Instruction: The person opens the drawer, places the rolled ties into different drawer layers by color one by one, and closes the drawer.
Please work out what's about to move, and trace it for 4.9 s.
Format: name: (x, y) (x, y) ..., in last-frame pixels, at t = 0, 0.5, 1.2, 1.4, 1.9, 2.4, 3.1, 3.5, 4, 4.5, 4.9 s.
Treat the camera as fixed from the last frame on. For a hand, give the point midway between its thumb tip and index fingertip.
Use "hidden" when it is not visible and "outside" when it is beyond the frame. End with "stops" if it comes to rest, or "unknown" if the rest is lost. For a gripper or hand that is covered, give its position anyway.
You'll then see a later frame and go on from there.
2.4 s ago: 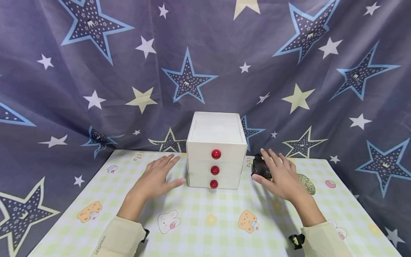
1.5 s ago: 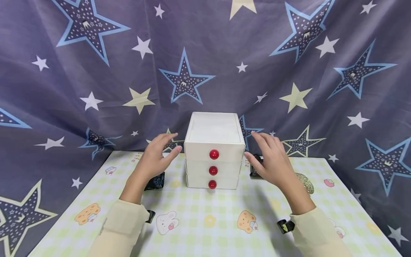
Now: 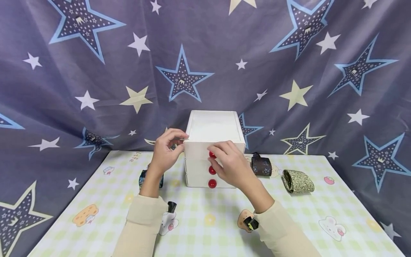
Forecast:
right hand: (204, 153) (202, 153) (205, 156) (205, 156) (203, 155) (203, 155) (203, 156) (204, 157) (204, 159) stops

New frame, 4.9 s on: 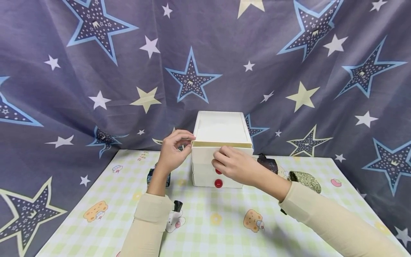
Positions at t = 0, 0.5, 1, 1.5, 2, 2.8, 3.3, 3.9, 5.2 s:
white drawer with red knob: (222, 154) (222, 155) (222, 156) (222, 157) (222, 158) (221, 159) (222, 160) (222, 161) (222, 165)
right hand: (212, 161) (212, 161) (212, 163) (213, 165) (214, 167) (213, 170) (212, 172) (212, 176) (212, 181)

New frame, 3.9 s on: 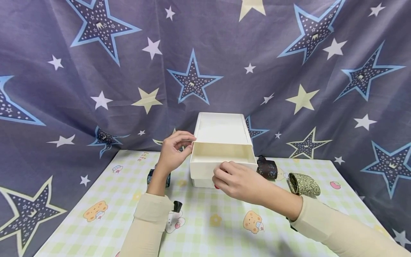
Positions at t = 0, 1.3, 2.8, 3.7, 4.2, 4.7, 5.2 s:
white drawer with red knob: (223, 162) (223, 166) (222, 170) (222, 172) stops
right hand: (212, 176) (212, 181) (211, 190) (211, 198) (211, 201) (211, 202) (211, 205)

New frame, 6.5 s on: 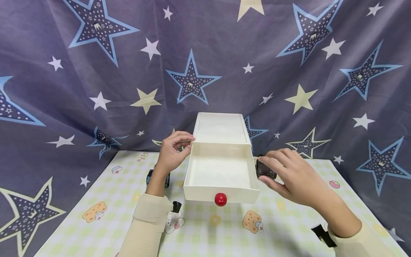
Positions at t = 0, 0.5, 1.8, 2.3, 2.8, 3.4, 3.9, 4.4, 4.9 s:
green patterned rolled tie: (303, 187) (303, 187) (300, 184) (300, 184) (298, 181) (298, 179) (301, 172) (304, 161) (302, 149)
right hand: (253, 168) (272, 161) (291, 182) (288, 183) (286, 181) (287, 178) (289, 173) (292, 163) (293, 151)

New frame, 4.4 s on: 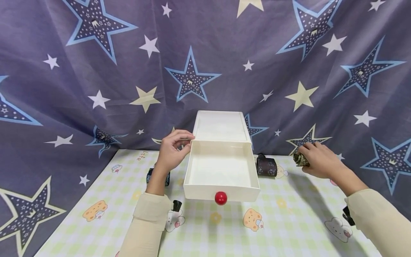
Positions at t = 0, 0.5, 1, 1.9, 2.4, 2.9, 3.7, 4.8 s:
green patterned rolled tie: (305, 158) (303, 147) (298, 138) (271, 138) (261, 140) (247, 145) (228, 156) (229, 164)
right hand: (293, 161) (293, 149) (287, 140) (262, 139) (252, 141) (241, 144) (223, 155) (216, 166)

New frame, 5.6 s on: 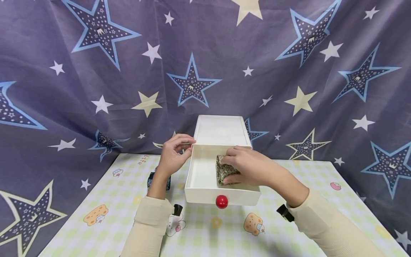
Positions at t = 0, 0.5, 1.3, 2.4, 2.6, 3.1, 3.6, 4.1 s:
right hand: (218, 174) (217, 172) (213, 176) (206, 200) (205, 205) (207, 206) (211, 207) (211, 206)

